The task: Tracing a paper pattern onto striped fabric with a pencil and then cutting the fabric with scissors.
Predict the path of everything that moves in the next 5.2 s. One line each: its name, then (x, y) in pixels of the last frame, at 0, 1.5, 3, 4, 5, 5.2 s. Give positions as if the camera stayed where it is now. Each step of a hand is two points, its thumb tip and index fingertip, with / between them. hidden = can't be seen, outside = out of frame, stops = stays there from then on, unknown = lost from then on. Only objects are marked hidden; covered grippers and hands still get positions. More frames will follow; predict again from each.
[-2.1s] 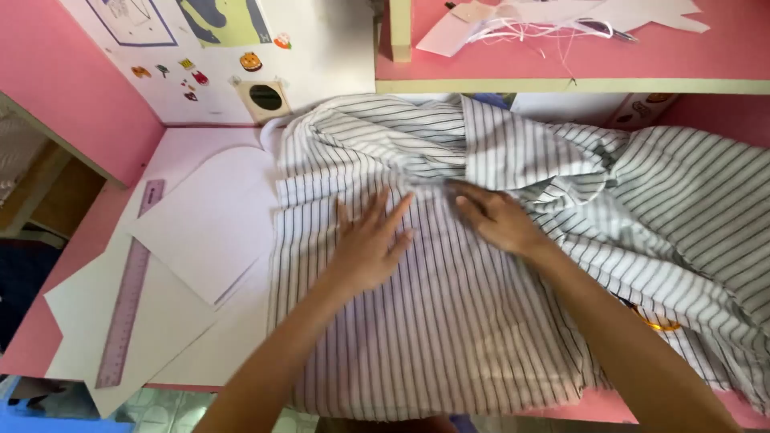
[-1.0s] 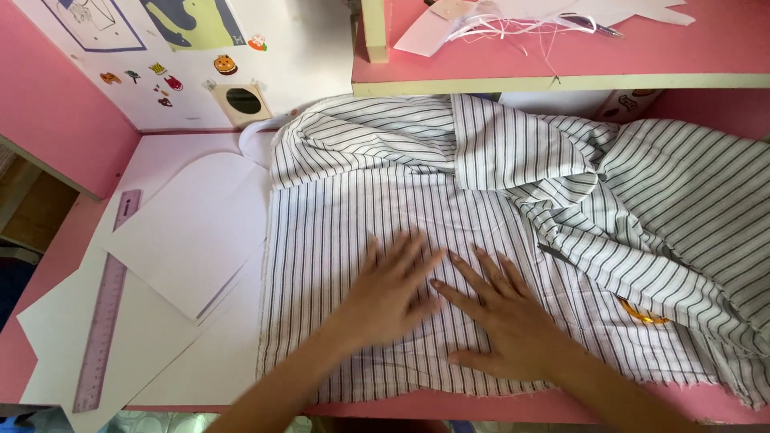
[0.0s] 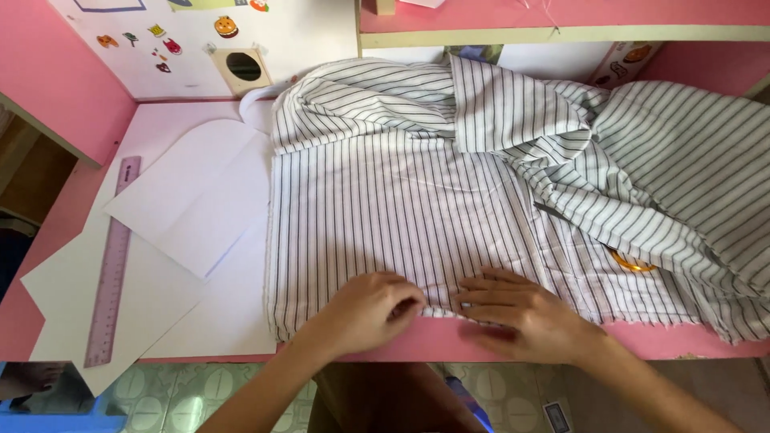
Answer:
arch-shaped white paper pattern: (196, 195) (196, 195) (196, 195) (196, 195) (194, 189) (191, 175)
left hand: (416, 305)/(422, 308) (415, 274)/(396, 228) (436, 220)/(423, 186) (228, 181)/(220, 150) (162, 199)/(112, 167) (145, 161)/(127, 161)
right hand: (461, 334)/(451, 317) (405, 253)/(405, 215) (418, 202)/(427, 153) (415, 195)/(424, 157) (417, 188)/(419, 151) (417, 188)/(421, 151)

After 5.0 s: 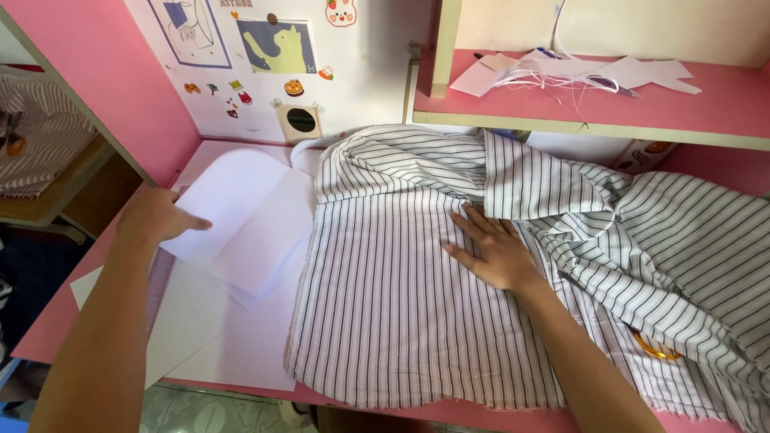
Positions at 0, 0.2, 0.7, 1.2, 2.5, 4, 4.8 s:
striped fabric: (517, 265) (517, 265) (517, 265) (517, 265) (517, 265) (517, 265) (518, 238)
arch-shaped white paper pattern: (241, 221) (245, 210) (388, 230) (412, 281) (414, 292) stops
left hand: (213, 227)/(175, 194) (211, 194)/(195, 191) (311, 230)/(313, 216) (367, 300)/(339, 251) (461, 284)/(438, 219) (457, 317)/(450, 222) (399, 290)/(427, 220)
right hand: (447, 246)/(451, 211) (448, 246)/(453, 212) (456, 233)/(451, 219) (465, 231)/(465, 208) (448, 272)/(447, 230) (491, 326)/(474, 258) (337, 184)/(332, 172)

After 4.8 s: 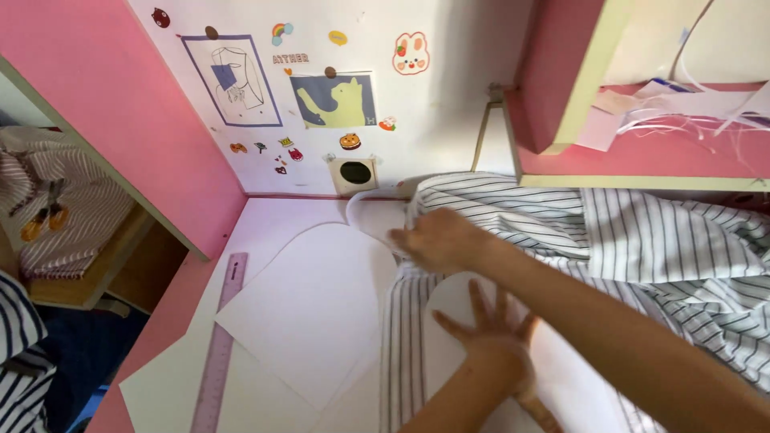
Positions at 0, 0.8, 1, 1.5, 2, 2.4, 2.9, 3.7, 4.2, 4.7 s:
striped fabric: (626, 301) (627, 295) (625, 296) (631, 297) (627, 296) (629, 295) (615, 309) (621, 306) (631, 321) (648, 318)
yellow pencil: hidden hidden hidden hidden (446, 211) (443, 209) (455, 186) (499, 250) (543, 242) (569, 237)
left hand: (542, 430)/(537, 303) outside/(531, 300) outside/(532, 296) outside/(529, 302) outside/(532, 301) outside/(531, 301) outside/(535, 302) outside/(541, 300) outside/(544, 305) outside/(552, 307)
right hand: (411, 253)/(403, 238) (483, 243)/(486, 245) (488, 243)/(488, 241) (474, 249)/(471, 239) (492, 227)/(463, 207) (478, 228)/(475, 225) (424, 166)/(431, 195) (533, 207)/(465, 197) (585, 195)/(484, 192) (620, 210)/(536, 198)

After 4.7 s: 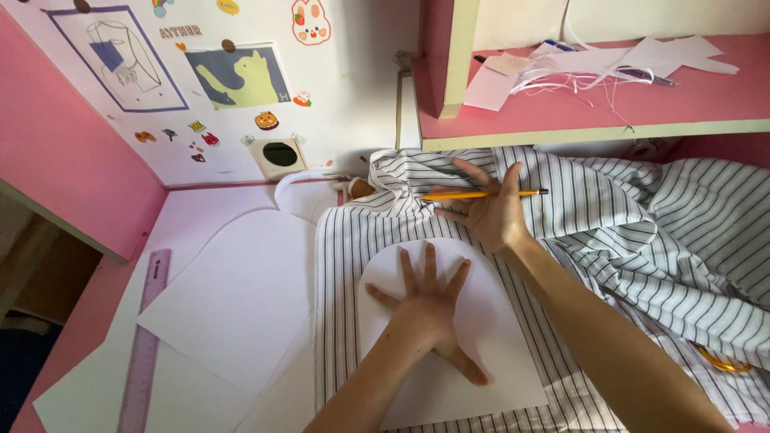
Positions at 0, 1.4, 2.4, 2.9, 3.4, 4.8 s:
yellow pencil: (481, 194) (483, 213) (483, 214) (494, 214) (512, 220) (564, 284)
right hand: (521, 162)/(450, 159) (436, 212)/(454, 227) (431, 216)/(445, 227) (444, 217)/(455, 226) (464, 217)/(475, 228) (511, 261)/(521, 277)

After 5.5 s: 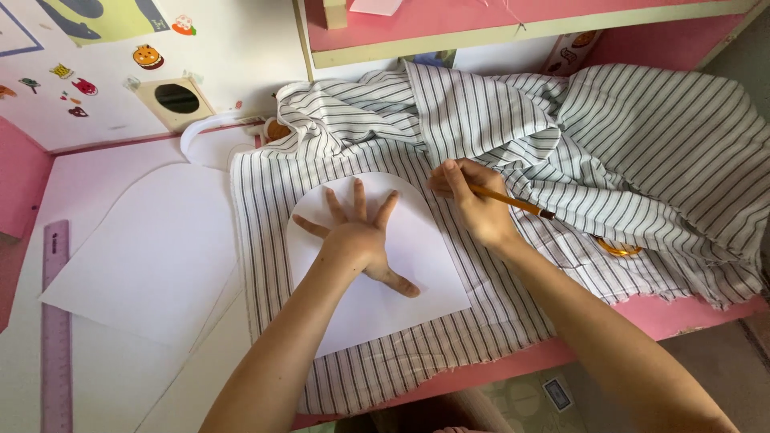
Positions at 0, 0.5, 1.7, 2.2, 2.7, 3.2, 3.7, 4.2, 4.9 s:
yellow pencil: (496, 196) (487, 201) (484, 227) (492, 241) (509, 275) (527, 318) (545, 350) (553, 368) (588, 327)
left hand: (419, 307)/(392, 192) (433, 276)/(408, 196) (448, 254)/(411, 200) (443, 256)/(416, 198) (439, 255)/(417, 199) (441, 257)/(417, 196) (448, 260)/(419, 200) (448, 261)/(419, 201) (410, 263)/(418, 201)
right hand: (443, 159)/(428, 177) (443, 186)/(448, 191) (442, 204)/(453, 218) (450, 217)/(463, 234) (461, 249)/(477, 266) (475, 277)/(489, 297) (488, 303)/(506, 328) (495, 317)/(512, 341) (480, 289)/(489, 302)

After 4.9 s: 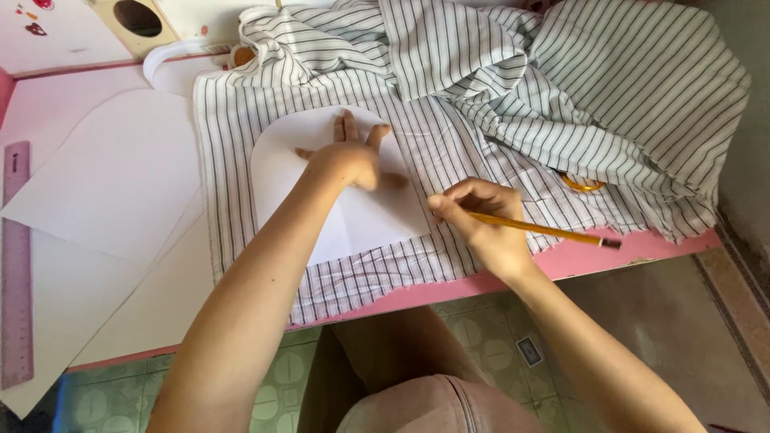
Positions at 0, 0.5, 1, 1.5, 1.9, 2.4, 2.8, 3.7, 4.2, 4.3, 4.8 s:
yellow pencil: (527, 226) (411, 218) (410, 219) (450, 209) (482, 199) (508, 193) (470, 209) (486, 205) (513, 203) (514, 203) (523, 192)
left hand: (373, 188)/(384, 128) (409, 193)/(384, 127) (408, 187)/(383, 127) (364, 191)/(386, 123) (397, 194)/(384, 128) (410, 192)/(383, 125) (391, 191)/(386, 128) (389, 187)/(385, 129) (408, 190)/(386, 128) stops
right hand: (429, 195)/(437, 207) (338, 243)/(357, 246) (351, 245)/(366, 244) (384, 236)/(398, 239) (412, 228)/(428, 232) (434, 214)/(449, 224) (397, 231)/(410, 237) (414, 226)/(426, 234) (438, 220)/(450, 227) (439, 219)/(451, 226) (447, 195)/(466, 208)

